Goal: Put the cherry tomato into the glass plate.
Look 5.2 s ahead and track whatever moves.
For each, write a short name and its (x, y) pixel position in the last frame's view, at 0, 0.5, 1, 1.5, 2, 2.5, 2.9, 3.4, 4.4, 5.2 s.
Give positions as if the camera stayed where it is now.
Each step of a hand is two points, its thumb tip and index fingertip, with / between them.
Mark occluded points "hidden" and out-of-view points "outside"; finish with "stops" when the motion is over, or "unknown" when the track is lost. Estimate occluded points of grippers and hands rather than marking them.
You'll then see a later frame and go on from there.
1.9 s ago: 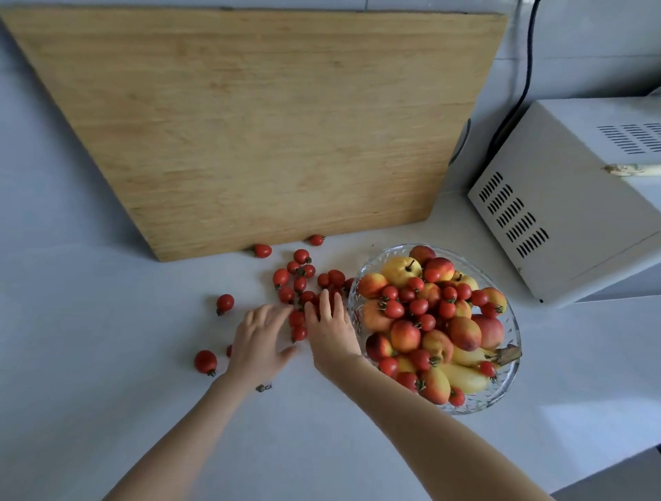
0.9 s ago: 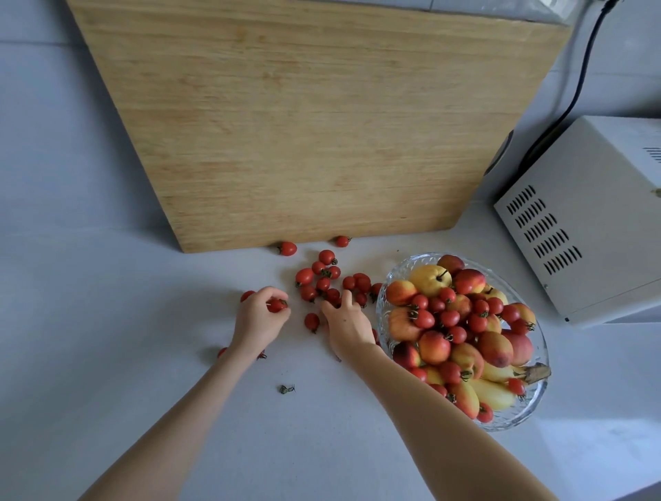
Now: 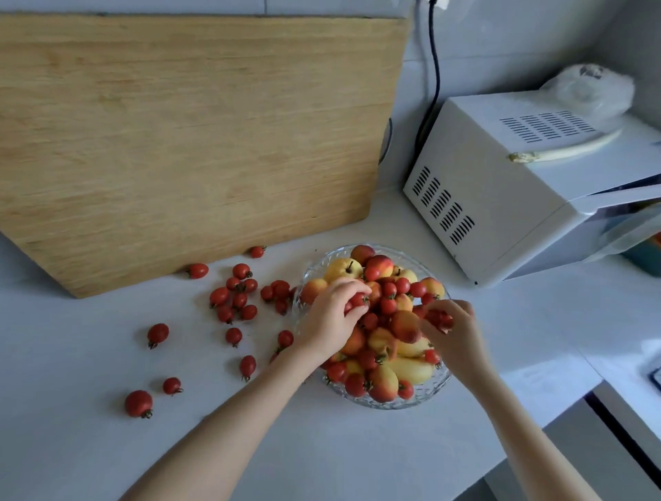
red cherry tomato: (357, 301) (375, 282) (373, 275) hidden hidden hidden hidden hidden hidden hidden
handful of cherry tomatoes: (439, 319) (429, 297) (422, 351) (425, 320) hidden hidden hidden hidden hidden hidden
pair of cherry tomatoes: (233, 336) (233, 336) (233, 336) (233, 336) (232, 335) (230, 335) (218, 320) (350, 319) (312, 321) hidden
handful of cherry tomatoes: (278, 291) (278, 291) (278, 291) (278, 291) (278, 291) (262, 300) (261, 277) (388, 302) (343, 335) (311, 297)
left hand: (364, 307)/(368, 293) (368, 297)/(383, 283) (355, 294)/(366, 285) (288, 284)/(305, 274) (262, 349)/(248, 339) (241, 352)/(233, 352) (234, 318)/(224, 310) (362, 329)/(357, 311) (320, 335)/(320, 320) (238, 298)/(233, 286)
right hand: (414, 325)/(418, 314) (408, 299)/(411, 289) (415, 354)/(417, 341) (417, 328)/(415, 315) (268, 302)/(257, 263) (265, 304)/(250, 292) (259, 286)/(246, 269) (378, 313)/(371, 287) (334, 357)/(342, 336) (307, 300)/(305, 287)

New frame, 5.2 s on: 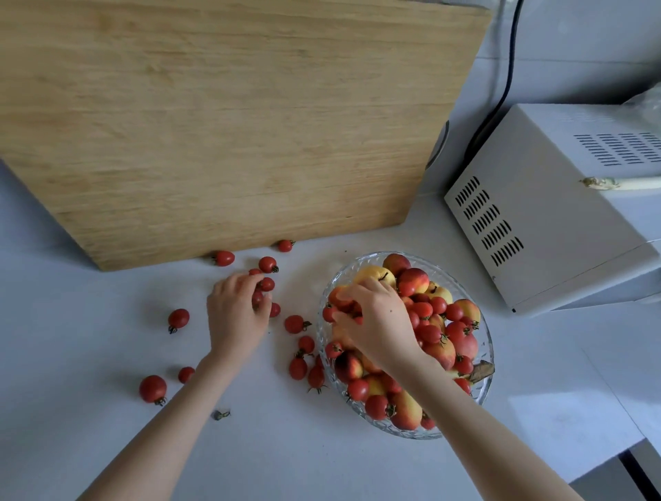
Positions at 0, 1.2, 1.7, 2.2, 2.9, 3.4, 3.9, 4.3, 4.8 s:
handful of cherry tomatoes: (255, 295) (222, 292) (379, 261) (364, 263) (356, 268) stops
handful of cherry tomatoes: (266, 273) (268, 290) (468, 296) (445, 280) (410, 253) hidden hidden hidden hidden
pair of cherry tomatoes: (270, 308) (270, 308) (270, 308) (270, 308) (270, 308) (268, 307) (213, 306) (338, 350) (415, 353)
pair of cherry tomatoes: (299, 333) (299, 333) (299, 333) (299, 333) (299, 333) (293, 327) (285, 334) (444, 374) (472, 397)
left hand: (265, 294)/(261, 280) (227, 278)/(230, 272) (391, 262)/(390, 256) (381, 234)/(370, 256) (315, 246)/(331, 242) (276, 327)/(279, 308) (239, 306)/(228, 295) (350, 371)/(343, 347) (421, 371)/(416, 346)
right hand: (340, 310)/(339, 296) (263, 304)/(263, 288) (437, 303)/(452, 295) (433, 253)/(446, 283) (404, 250)/(394, 249) (289, 329)/(285, 315) (298, 350)/(276, 334) (417, 382)/(422, 356) (457, 396)/(460, 382)

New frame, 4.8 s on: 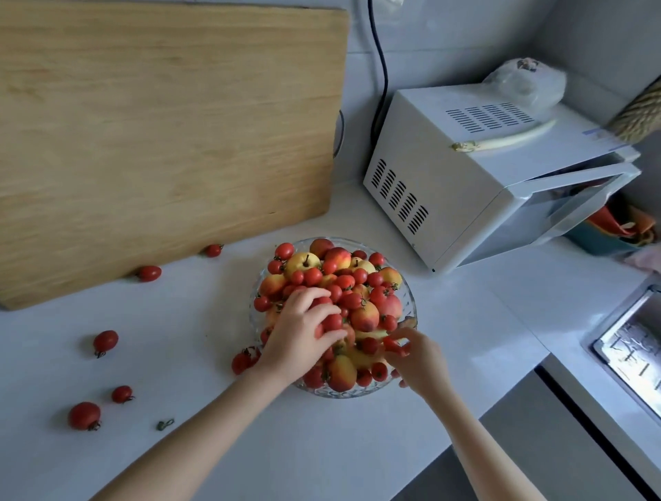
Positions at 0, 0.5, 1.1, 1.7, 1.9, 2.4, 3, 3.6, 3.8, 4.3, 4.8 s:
pair of cherry tomatoes: (328, 315) (350, 266) (313, 273) hidden hidden hidden hidden hidden hidden hidden hidden
pair of cherry tomatoes: (397, 347) (401, 305) (385, 283) hidden hidden hidden hidden hidden hidden hidden hidden
large cherry tomato: (85, 415) (85, 415) (85, 415) (85, 415) (85, 411) (86, 403) (262, 310) (310, 331) (314, 340) (294, 347) (297, 346)
small cherry tomato: (122, 394) (122, 394) (122, 394) (122, 394) (122, 394) (117, 391) (256, 319) hidden hidden hidden hidden
pair of cherry tomatoes: (245, 361) (245, 361) (245, 361) (233, 362) (229, 363) (219, 365) (330, 289) (363, 320) (370, 352) (365, 347) (367, 352)
oval cherry tomato: hidden hidden hidden hidden hidden (272, 426) (272, 426) (272, 426) (272, 426) (272, 426) (266, 438)
left hand: (344, 333)/(337, 312) (364, 272)/(354, 261) (316, 264)/(321, 249) (162, 380)/(151, 369) (135, 418)/(109, 390) (130, 408)/(111, 406) (278, 312)/(264, 308) (330, 334)/(311, 323) (337, 342)/(319, 334) (319, 358)/(297, 310) (187, 391)/(175, 406)
right hand: (384, 350)/(386, 338) (384, 308)/(389, 297) (374, 284)/(366, 278) (241, 360)/(227, 353) (249, 359)/(228, 354) (237, 364)/(210, 368) (320, 299)/(318, 275) (346, 326)/(351, 318) (359, 357)/(359, 342) (345, 341)/(345, 327) (264, 434)/(253, 409)

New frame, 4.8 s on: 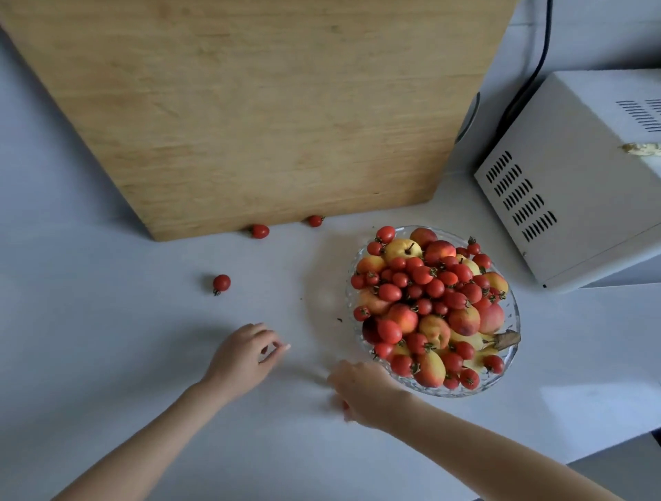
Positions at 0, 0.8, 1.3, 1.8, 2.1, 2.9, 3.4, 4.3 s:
red cherry tomato: (221, 283) (222, 270) (269, 254) (322, 236) (410, 217) (401, 222) hidden hidden
oval cherry tomato: (259, 230) (259, 230) (268, 227) (339, 232) (422, 220) (407, 230) stops
small cherry tomato: (315, 220) (312, 220) (381, 238) (482, 265) (513, 268) (459, 228) (459, 239) (482, 248)
oval cherry tomato: (345, 406) hidden hidden (489, 278) (522, 279) hidden hidden hidden
left hand: (286, 344)/(272, 353) (232, 282)/(235, 266) (275, 234)/(269, 238) (339, 237)/(338, 226) (422, 226)/(425, 217) (407, 210)/(413, 213) (374, 218)/(385, 215) (355, 217)/(359, 213)
right hand: (344, 402)/(336, 376) (323, 226)/(309, 216) (330, 235)/(320, 225) (464, 275)/(464, 258) (500, 277)/(495, 260) (461, 234)/(449, 223) (464, 234)/(448, 235) (483, 240)/(469, 234)

